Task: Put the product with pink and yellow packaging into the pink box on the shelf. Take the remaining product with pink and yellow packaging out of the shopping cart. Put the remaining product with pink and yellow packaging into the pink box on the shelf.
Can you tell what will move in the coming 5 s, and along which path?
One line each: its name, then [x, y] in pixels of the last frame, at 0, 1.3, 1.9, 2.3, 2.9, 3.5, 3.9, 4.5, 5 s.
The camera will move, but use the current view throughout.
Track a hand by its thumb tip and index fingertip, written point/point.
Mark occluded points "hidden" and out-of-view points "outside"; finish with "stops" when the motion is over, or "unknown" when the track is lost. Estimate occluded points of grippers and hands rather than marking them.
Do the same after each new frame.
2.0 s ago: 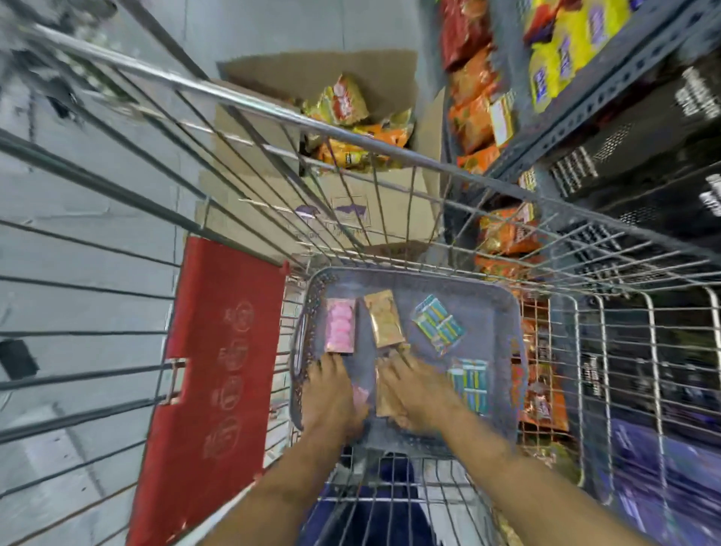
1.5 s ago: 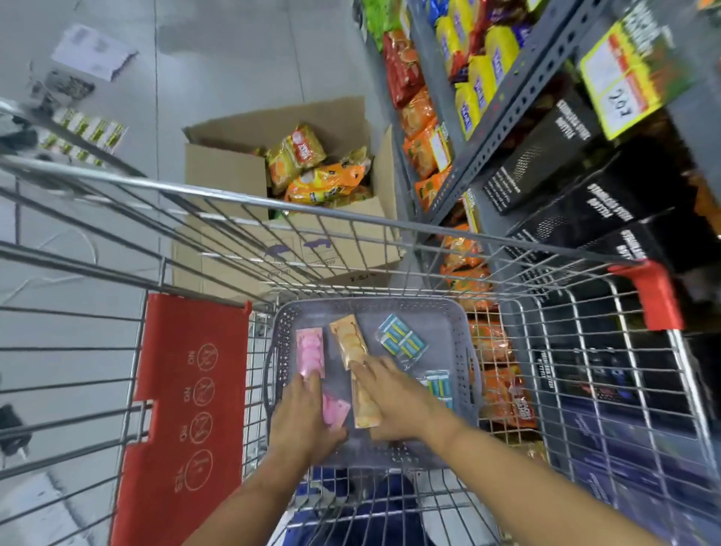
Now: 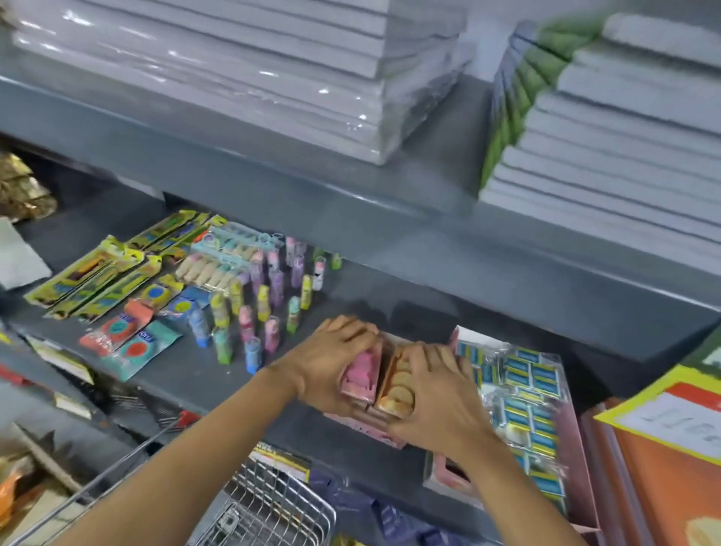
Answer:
yellow packet: [398, 386] hidden hidden hidden [384, 392] hidden hidden hidden hidden
pink packet: outside outside outside outside [159, 467] [366, 347] [372, 359] stops
yellow packet: outside outside outside outside [253, 447] [409, 361] [407, 362] [406, 370] [404, 376]
left hand: [363, 412]/[380, 344] outside outside outside [183, 475]/[150, 472] [372, 356]/[357, 336] [378, 363]/[377, 350] [350, 364]/[326, 342] [94, 533]/outside
right hand: [386, 425]/[408, 362] outside outside outside [237, 468]/[265, 445] [396, 359]/[415, 368] [399, 366]/[404, 371] [395, 376]/[403, 376] [163, 485]/[176, 478]

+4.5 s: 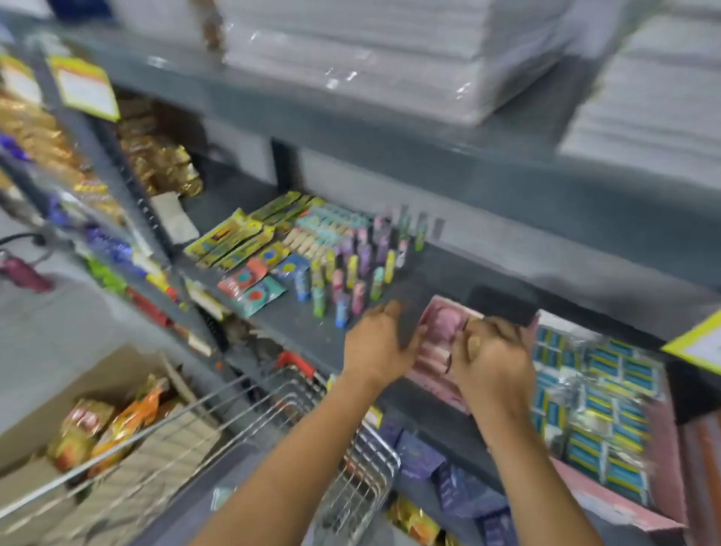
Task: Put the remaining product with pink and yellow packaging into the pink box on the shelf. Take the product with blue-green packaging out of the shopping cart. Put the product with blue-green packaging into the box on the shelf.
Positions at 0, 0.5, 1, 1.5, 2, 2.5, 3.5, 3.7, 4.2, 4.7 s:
blue-green packet: hidden hidden [219, 507] [227, 514] [237, 431] [431, 346] [598, 412] [598, 413] hidden hidden
blue-green packet: outside outside outside outside [227, 515] [352, 400] [561, 415] [560, 415] hidden hidden
left hand: [425, 325]/[405, 306] [221, 422]/[208, 430] outside outside [215, 521]/[205, 517] [355, 421]/[346, 390] [563, 447]/[537, 418] [569, 438]/[538, 413] [440, 406]/[430, 374] [201, 468]/[186, 454]
right hand: [467, 342]/[475, 344] [268, 399]/[277, 397] [223, 501]/[221, 493] [230, 522]/[221, 494] [224, 454]/[233, 419] [418, 366]/[447, 330] [605, 438]/[610, 384] [605, 435]/[605, 380] [485, 376]/[492, 348] [217, 451]/[222, 424]

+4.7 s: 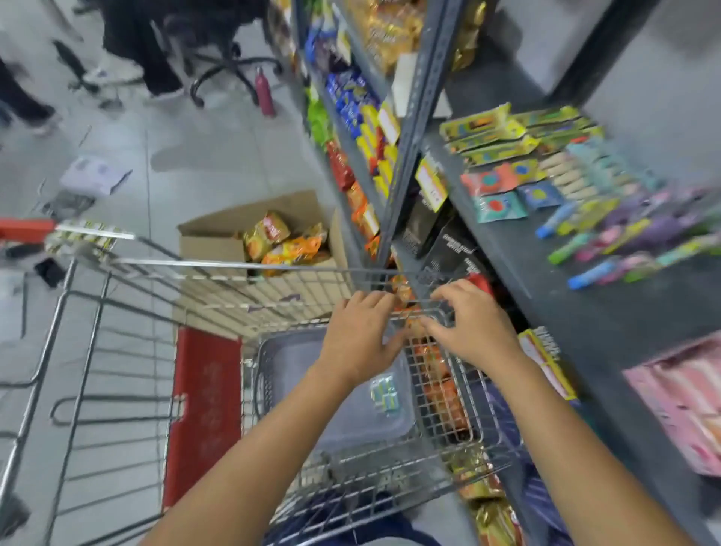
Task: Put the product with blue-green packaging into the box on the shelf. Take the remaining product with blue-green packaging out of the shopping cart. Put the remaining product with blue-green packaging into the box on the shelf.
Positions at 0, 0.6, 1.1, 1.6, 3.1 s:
blue-green packet: [384, 394] [374, 399] [366, 385] [551, 353] outside
left hand: [405, 329]/[392, 309] [337, 392]/[325, 369] [339, 387]/[330, 364] [476, 370]/[468, 336] outside
right hand: [417, 324]/[425, 304] [381, 400]/[371, 373] [363, 406]/[370, 370] [534, 364]/[580, 353] outside

